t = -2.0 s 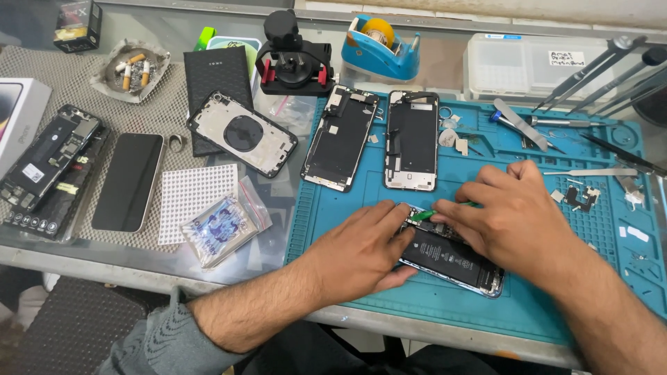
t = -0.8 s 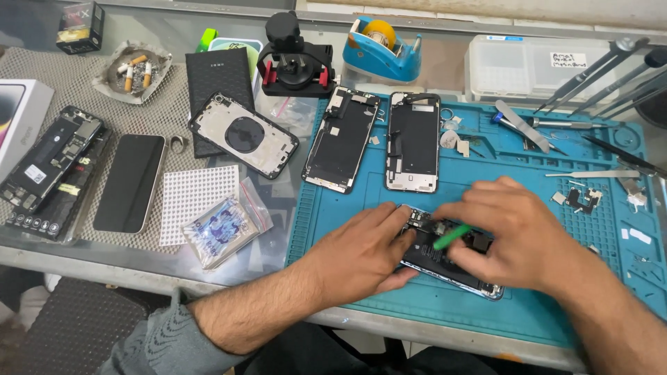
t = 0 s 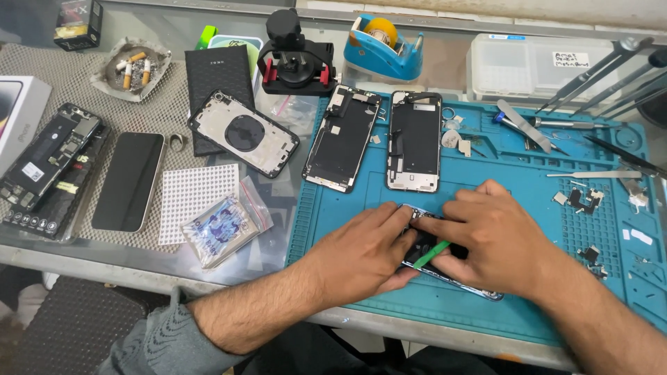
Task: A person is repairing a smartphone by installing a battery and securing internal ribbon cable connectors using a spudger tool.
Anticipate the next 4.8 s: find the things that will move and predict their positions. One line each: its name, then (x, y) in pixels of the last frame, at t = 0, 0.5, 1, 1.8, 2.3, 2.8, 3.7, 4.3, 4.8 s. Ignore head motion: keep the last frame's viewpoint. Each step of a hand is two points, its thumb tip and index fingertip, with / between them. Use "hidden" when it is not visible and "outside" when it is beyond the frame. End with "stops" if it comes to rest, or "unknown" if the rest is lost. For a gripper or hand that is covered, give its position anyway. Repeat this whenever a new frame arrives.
opened blue smartphone with battery exposed: (434, 249) (432, 248) (429, 247) (426, 248) (428, 248) (432, 247) (450, 257) (447, 259) (443, 219)
green plastic spudger: (436, 251) (437, 252) (431, 253) (432, 256) (435, 257) (430, 252) (528, 133) (555, 162) (555, 162)
left hand: (418, 274)/(404, 235) (419, 275)/(405, 234) (417, 275)/(404, 235) (417, 274)/(406, 234) (416, 273)/(405, 238) (417, 273)/(404, 238) (424, 294)/(406, 233) (403, 215)/(384, 220) (423, 223)/(435, 199)
right hand: (429, 249)/(416, 223) (429, 251)/(420, 219) (423, 256)/(414, 224) (424, 254)/(414, 224) (426, 253)/(419, 224) (424, 254)/(418, 227) (547, 151)/(539, 124) (434, 292)/(435, 210) (415, 239)/(446, 177)

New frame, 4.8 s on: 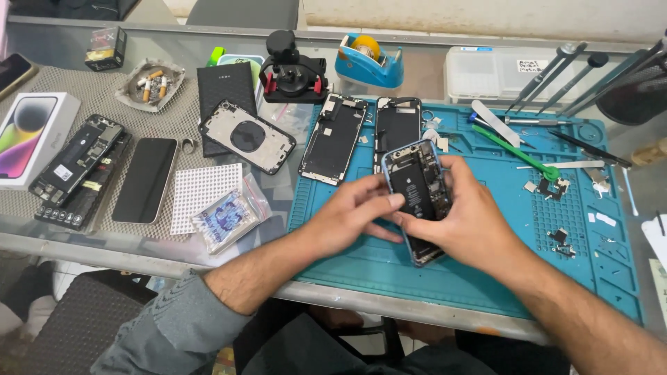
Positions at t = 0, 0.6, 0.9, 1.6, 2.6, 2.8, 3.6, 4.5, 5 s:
opened blue smartphone with battery exposed: (419, 200) (404, 222) (406, 224) (407, 225) (405, 224) (405, 224) (398, 219) stops
left hand: (400, 201)/(413, 185) (400, 212)/(404, 212) (399, 214)/(404, 210) (402, 224)/(404, 205) (400, 220)/(405, 199) (400, 220)/(406, 197) (393, 212)/(396, 200) stops
right hand: (395, 219)/(422, 166) (436, 201)/(427, 173) (434, 205)/(426, 184) (432, 204)/(425, 190) (431, 205)/(423, 180) (432, 205)/(421, 179) (434, 207)/(418, 177) (431, 191)/(418, 174) (426, 196)/(417, 174)

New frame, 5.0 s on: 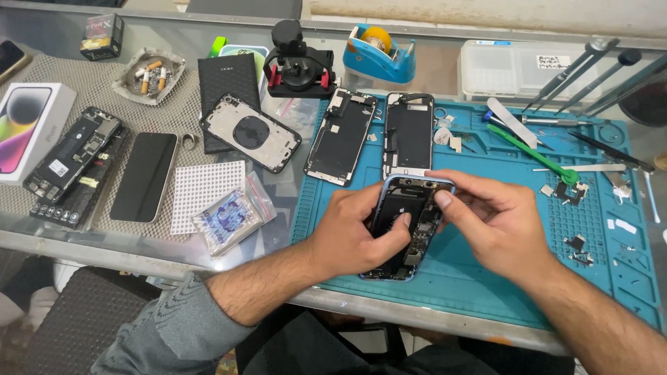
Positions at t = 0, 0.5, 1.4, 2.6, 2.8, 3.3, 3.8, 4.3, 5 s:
left hand: (406, 219)/(411, 205) (405, 218)/(409, 206) (405, 217)/(409, 202) (406, 220)/(405, 210) (408, 220)/(408, 209) (407, 220)/(410, 207) (408, 222)/(411, 206) (406, 219)/(406, 217) (408, 214)/(406, 221)
right hand: (440, 201)/(430, 177) (434, 210)/(426, 175) (432, 216)/(426, 175) (438, 212)/(425, 178) (433, 219)/(424, 177) (434, 213)/(424, 177) (435, 216)/(424, 180) (430, 211)/(422, 172) (428, 206)/(420, 169)

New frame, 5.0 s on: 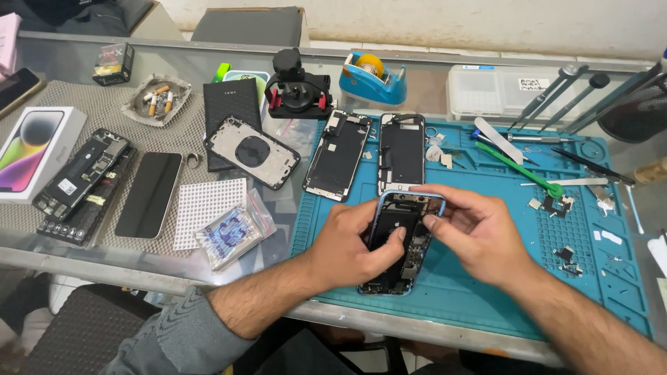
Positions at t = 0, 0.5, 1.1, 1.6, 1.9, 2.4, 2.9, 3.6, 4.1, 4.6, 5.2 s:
opened blue smartphone with battery exposed: (400, 242) (395, 229) (393, 223) (393, 221) (394, 219) (394, 207) (395, 210) (400, 213) (400, 212) (401, 208) (402, 206)
left hand: (401, 226)/(399, 232) (392, 205)/(390, 218) (387, 198)/(394, 203) (387, 196)/(394, 199) (388, 197)/(395, 195) (385, 191)/(385, 177) (386, 195)/(384, 175) (392, 199)/(388, 171) (393, 199)/(389, 170) (387, 200)/(387, 170) (391, 201)/(391, 184)
right hand: (420, 219)/(412, 184) (424, 229)/(404, 195) (407, 241)/(393, 187) (411, 245)/(394, 187) (410, 242)/(396, 186) (418, 229)/(404, 185) (418, 232)/(403, 187) (419, 233)/(402, 193) (423, 231)/(404, 196) (415, 229)/(403, 195) (403, 224)/(402, 190)

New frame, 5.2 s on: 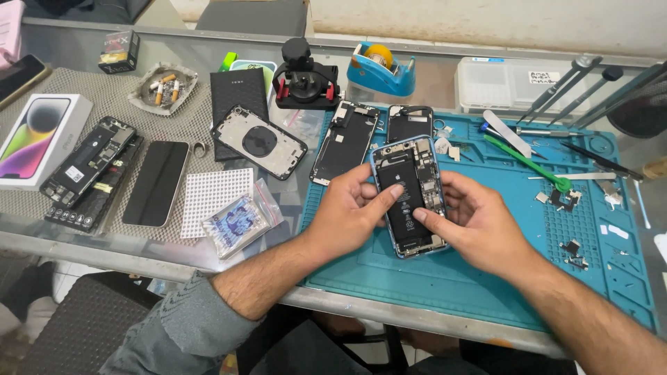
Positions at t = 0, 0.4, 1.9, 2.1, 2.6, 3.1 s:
opened blue smartphone with battery exposed: (411, 197) (429, 176) (434, 222) stops
phone screen assembly with silver bottom plate: (410, 124) (410, 124) (410, 124) (410, 124) (408, 146) (409, 140)
left hand: (401, 191)/(401, 174) (385, 215)/(415, 162) (326, 163)/(347, 146) (325, 163)/(343, 149) (333, 166)/(352, 161) (337, 168)/(353, 165)
right hand: (412, 215)/(412, 181) (412, 236)/(449, 150) (445, 271)/(438, 201) (448, 270)/(425, 199) (410, 165)/(435, 151) (406, 163)/(439, 150)

